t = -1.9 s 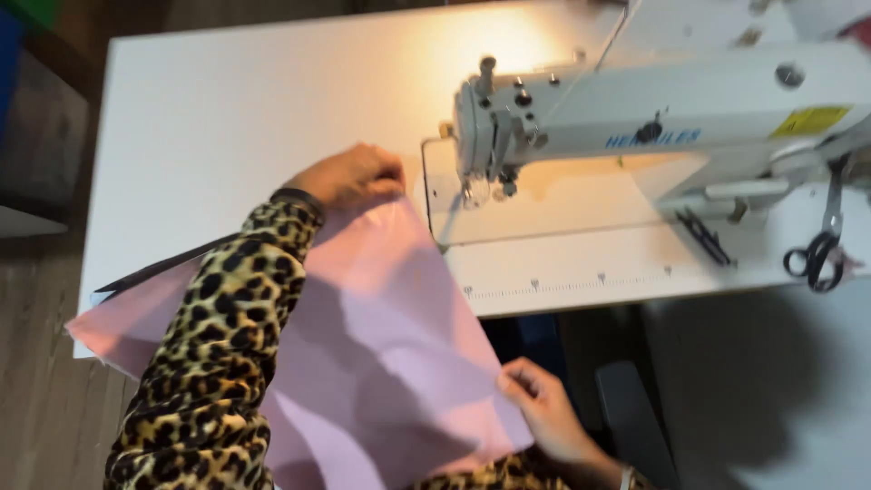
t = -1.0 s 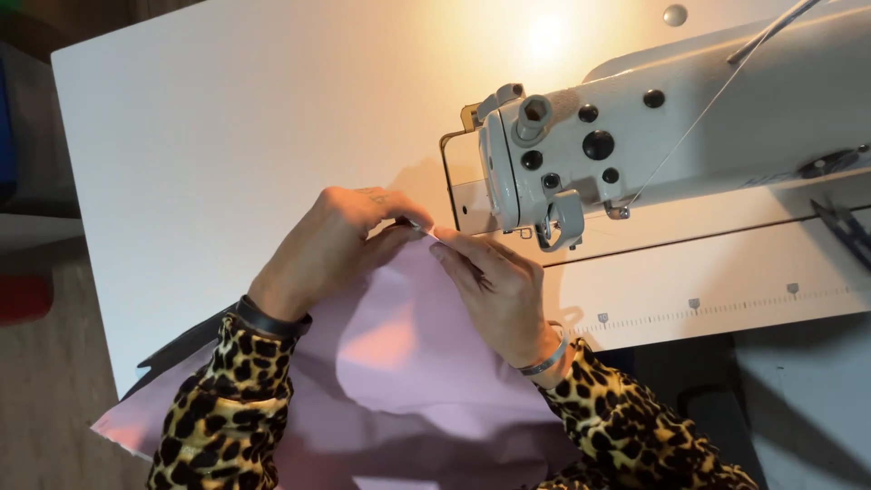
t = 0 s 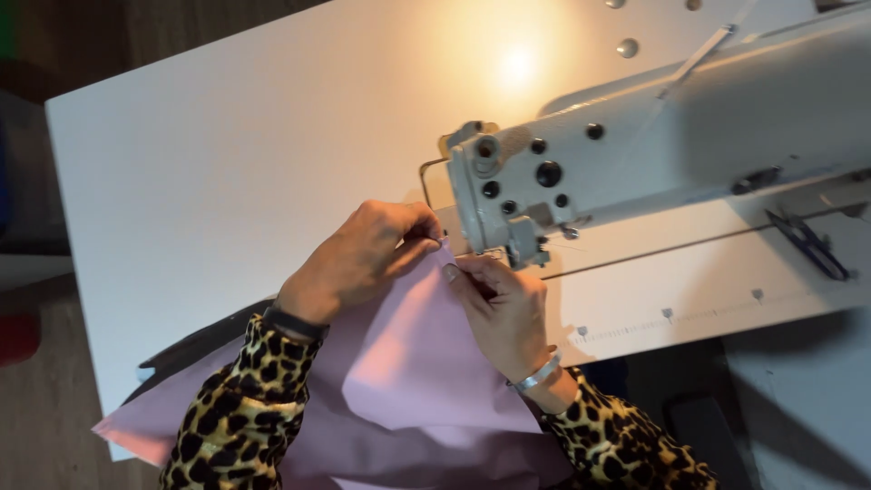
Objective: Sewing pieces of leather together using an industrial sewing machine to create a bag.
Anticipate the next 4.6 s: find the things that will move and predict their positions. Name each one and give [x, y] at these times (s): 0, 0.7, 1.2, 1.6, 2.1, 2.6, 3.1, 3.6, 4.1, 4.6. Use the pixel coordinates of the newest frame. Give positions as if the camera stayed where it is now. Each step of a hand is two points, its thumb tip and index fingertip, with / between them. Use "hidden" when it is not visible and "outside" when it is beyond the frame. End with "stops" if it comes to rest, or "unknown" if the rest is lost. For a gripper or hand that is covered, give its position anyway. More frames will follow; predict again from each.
pink and pale blue leather bag panels with black zipper: [365, 388] [377, 401] [383, 374] [381, 374] [380, 385] [375, 378] [381, 396] [384, 389] [389, 387] [390, 386]
left hand: [433, 245]/[434, 234] [469, 255]/[456, 249] [473, 235]/[466, 235] [471, 230]/[464, 232] [470, 233]/[461, 241] [472, 222]/[463, 231] [466, 230]/[455, 238] [462, 218]/[453, 229] [462, 207]/[450, 216] [460, 211]/[455, 223]
right hand: [451, 271]/[455, 265] [493, 285]/[482, 263] [488, 270]/[483, 244] [487, 267]/[481, 243] [487, 273]/[482, 255] [498, 273]/[483, 243] [497, 270]/[482, 246] [490, 269]/[480, 251] [497, 265]/[485, 246] [493, 276]/[480, 254]

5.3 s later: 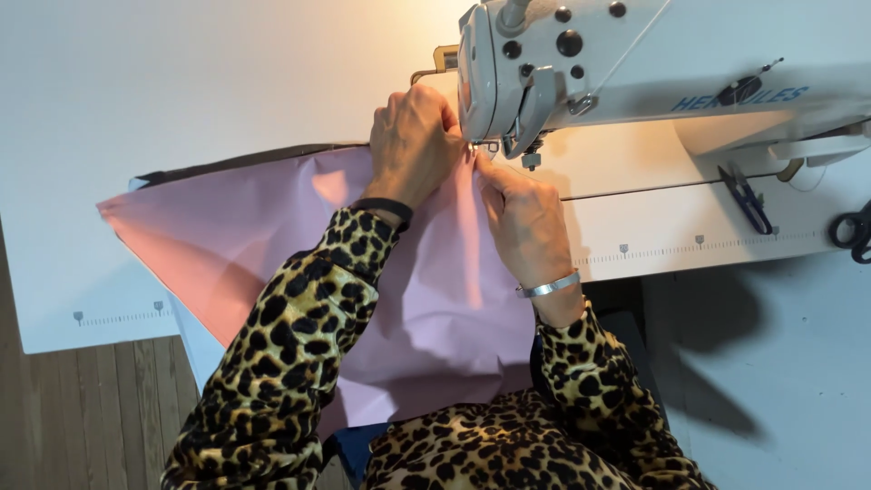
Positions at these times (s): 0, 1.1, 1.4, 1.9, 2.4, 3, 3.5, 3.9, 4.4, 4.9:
pink and pale blue leather bag panels with black zipper: [354, 279] [346, 256] [352, 273] [350, 263] stops
left hand: [457, 117]/[449, 128] [455, 113]/[452, 121] [461, 110]/[456, 118] [462, 117]/[457, 117] [459, 121]/[457, 121] [461, 119]/[456, 120] [460, 121]/[455, 121] [459, 122]/[455, 123] [457, 124]/[453, 122] [451, 111]/[439, 93]
right hand: [482, 177]/[475, 154] [483, 220]/[485, 185] [486, 234]/[491, 202] [705, 173]/[756, 146] [735, 179]/[781, 163] [760, 182]/[784, 161] stops

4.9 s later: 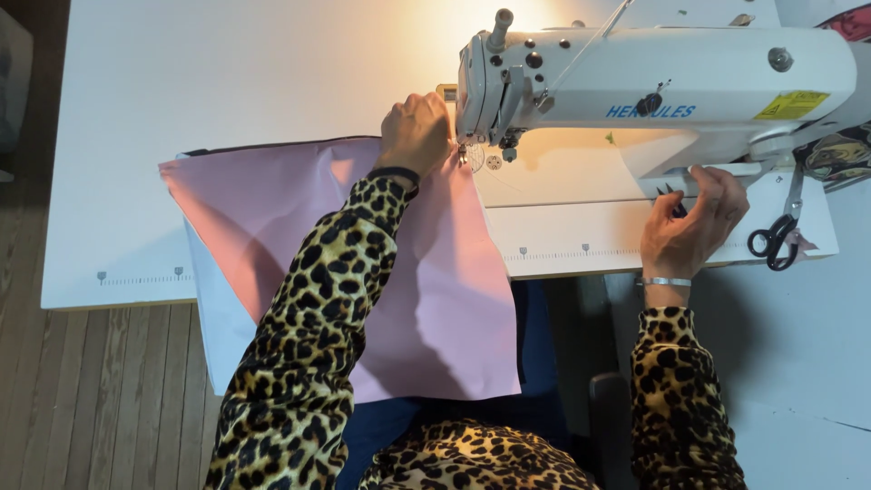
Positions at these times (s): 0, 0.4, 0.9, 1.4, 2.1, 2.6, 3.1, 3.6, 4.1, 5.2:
left hand: [444, 139]/[435, 125] [449, 144]/[442, 133] [446, 147]/[437, 126] [448, 151]/[441, 135] [447, 151]/[440, 135] [447, 150]/[440, 142] [448, 143]/[441, 138] [450, 145]/[438, 132] [451, 148]/[439, 134] [447, 147]/[441, 143]
right hand: [680, 199]/[693, 176] [682, 199]/[695, 176] [681, 199]/[696, 176] [683, 200]/[695, 177] [682, 201]/[694, 178] [681, 200]/[692, 177] [683, 201]/[691, 179] [676, 196]/[706, 175] [535, 271]/[542, 271] [503, 307]/[500, 317]

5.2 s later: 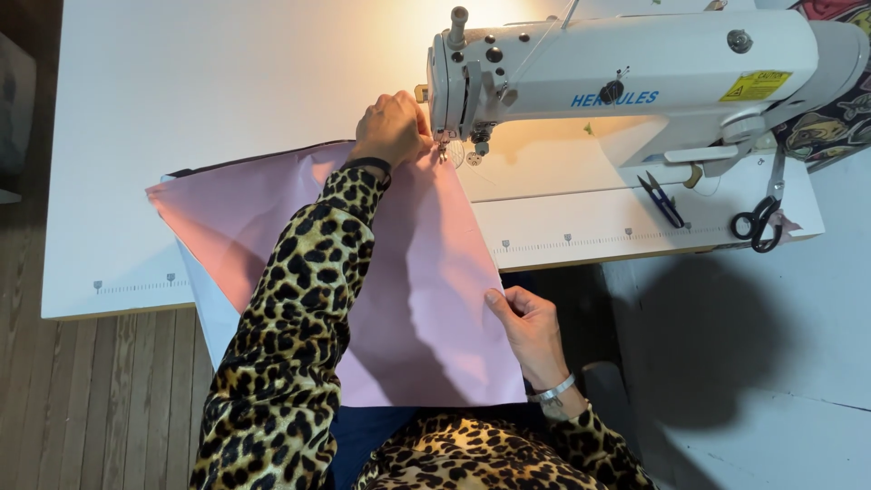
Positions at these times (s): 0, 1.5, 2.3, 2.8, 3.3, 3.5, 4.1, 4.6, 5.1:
pink and pale blue leather bag panels with black zipper: [354, 272] [313, 254] [305, 248] [305, 256] [304, 260] stops
left hand: [426, 143]/[420, 140] [480, 230]/[454, 184] [480, 233]/[455, 187] stops
right hand: [489, 296]/[487, 307] [527, 272]/[525, 276] [657, 180]/[649, 174] [653, 183]/[648, 176] [655, 181]/[650, 174] [655, 180]/[649, 173] [654, 181]/[651, 169] [657, 177]/[664, 155] [652, 177]/[660, 156]

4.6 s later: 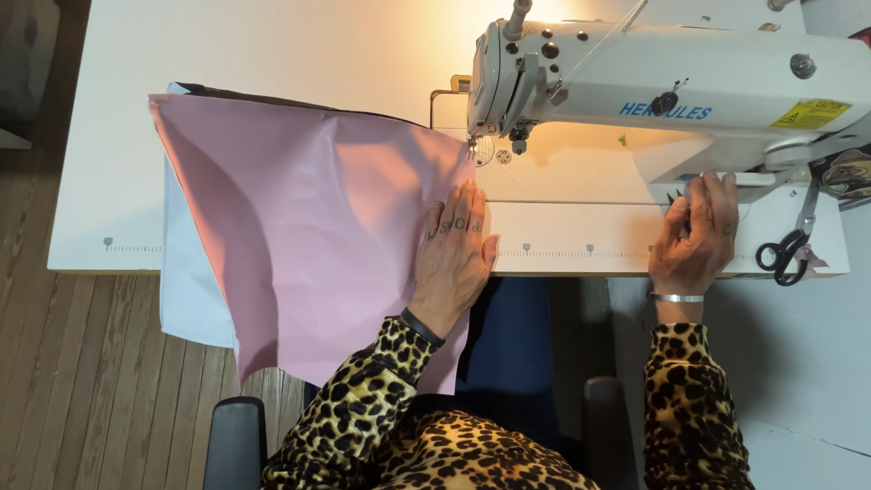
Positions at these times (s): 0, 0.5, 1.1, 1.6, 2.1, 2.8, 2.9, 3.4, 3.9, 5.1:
pink and pale blue leather bag panels with black zipper: [317, 238] [318, 239] [317, 239] [321, 236] [323, 239] [331, 241] [332, 242] [338, 241] [335, 242] [355, 251]
left hand: [495, 238]/[477, 188] [496, 238]/[478, 189] [495, 238]/[477, 189] [496, 237]/[478, 188] [496, 229]/[479, 182] [482, 235]/[482, 195] [478, 237]/[483, 196] [468, 228]/[477, 204] [464, 227]/[476, 202] [426, 121]/[443, 99]
right hand: [682, 201]/[692, 180] [677, 200]/[688, 180] [674, 200]/[686, 181] [669, 201]/[702, 180] [669, 202]/[697, 184] [510, 293]/[513, 287] [493, 295]/[492, 293] [487, 301]/[479, 305] [492, 305]/[481, 310] [502, 298]/[491, 298]

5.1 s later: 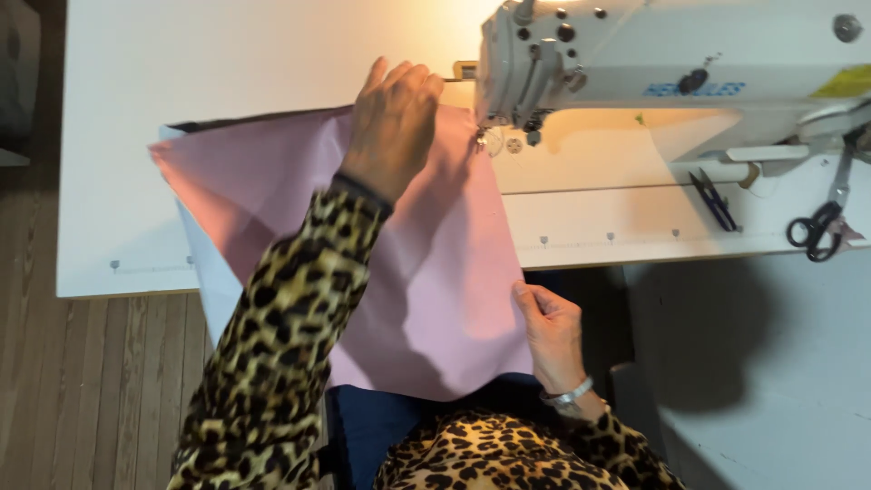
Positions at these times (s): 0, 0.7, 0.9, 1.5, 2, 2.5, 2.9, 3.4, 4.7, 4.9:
pink and pale blue leather bag panels with black zipper: [361, 252] [364, 259] [368, 267] [363, 257] [357, 238] [339, 231] [339, 229] [339, 227] [334, 208] [344, 201]
left hand: [425, 108]/[441, 82] [465, 106]/[469, 96] [461, 97]/[460, 97] [448, 100]/[441, 99] [461, 98]/[454, 94] [465, 109]/[459, 90] [462, 106]/[458, 92] [466, 104]/[448, 88] [468, 79]/[461, 72] [467, 95]/[464, 77]
right hand: [517, 287]/[505, 288] [517, 286]/[504, 288] [524, 289]/[511, 292] [527, 278]/[513, 284] [511, 283]/[499, 293] [487, 289]/[476, 303] [489, 287]/[476, 302] [489, 287]/[476, 305] [481, 284]/[472, 297] [493, 281]/[480, 295]

